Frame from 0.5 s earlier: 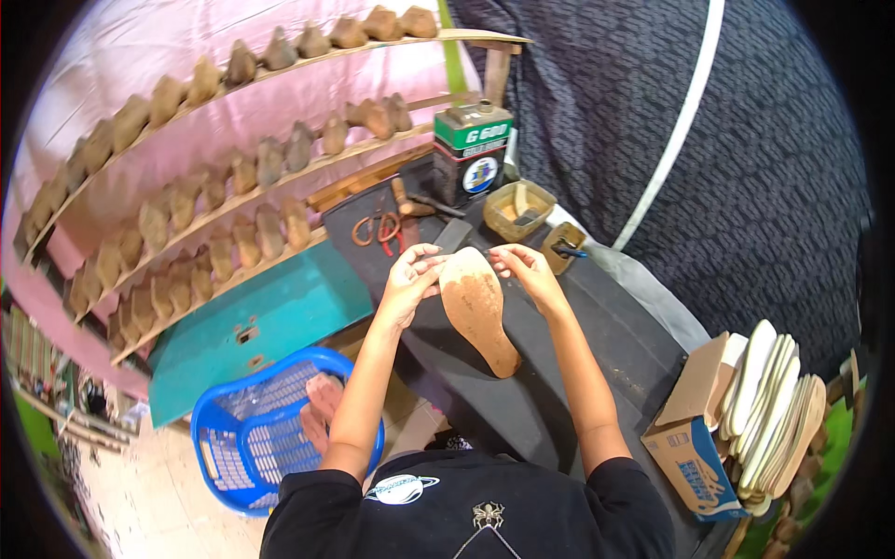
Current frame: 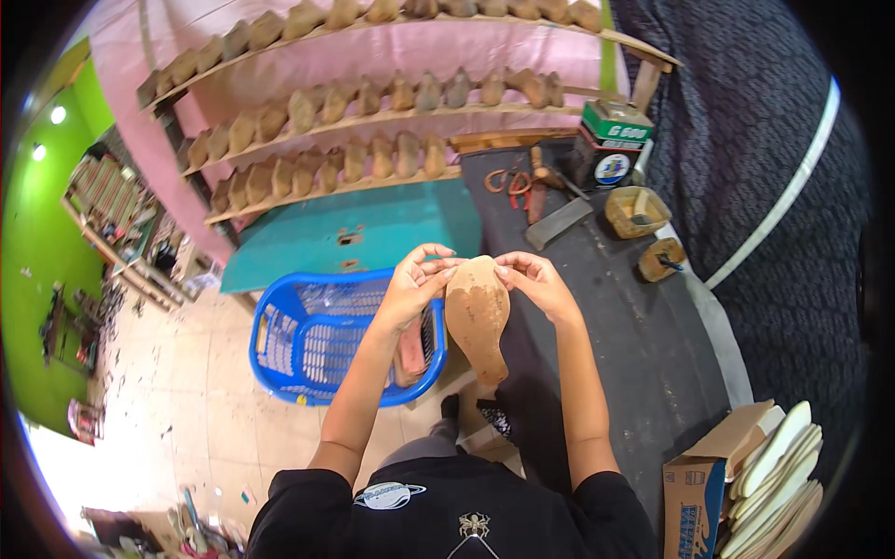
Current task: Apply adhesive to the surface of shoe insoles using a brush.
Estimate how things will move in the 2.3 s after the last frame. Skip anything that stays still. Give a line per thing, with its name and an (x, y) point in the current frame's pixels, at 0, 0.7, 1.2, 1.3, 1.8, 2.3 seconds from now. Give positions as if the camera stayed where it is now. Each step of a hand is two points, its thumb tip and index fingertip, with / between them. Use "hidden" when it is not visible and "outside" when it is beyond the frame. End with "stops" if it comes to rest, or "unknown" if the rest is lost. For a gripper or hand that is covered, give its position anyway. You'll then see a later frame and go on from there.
tan glue-coated insole: (478, 317) (377, 334) (375, 342) (379, 347) (384, 357) (374, 353)
pink insole: (411, 347) (411, 347) (411, 347) (411, 347) (411, 347) (403, 324)
left hand: (452, 269)/(451, 254) (358, 296)/(366, 300) (363, 307)/(367, 313) (370, 313)/(374, 320) (374, 323)/(374, 329) (392, 317)/(394, 310)
right hand: (502, 268)/(493, 265) (393, 293)/(390, 296) (407, 334)/(408, 331) (410, 340)/(411, 335) (398, 349)/(398, 340) (418, 352)/(420, 339)

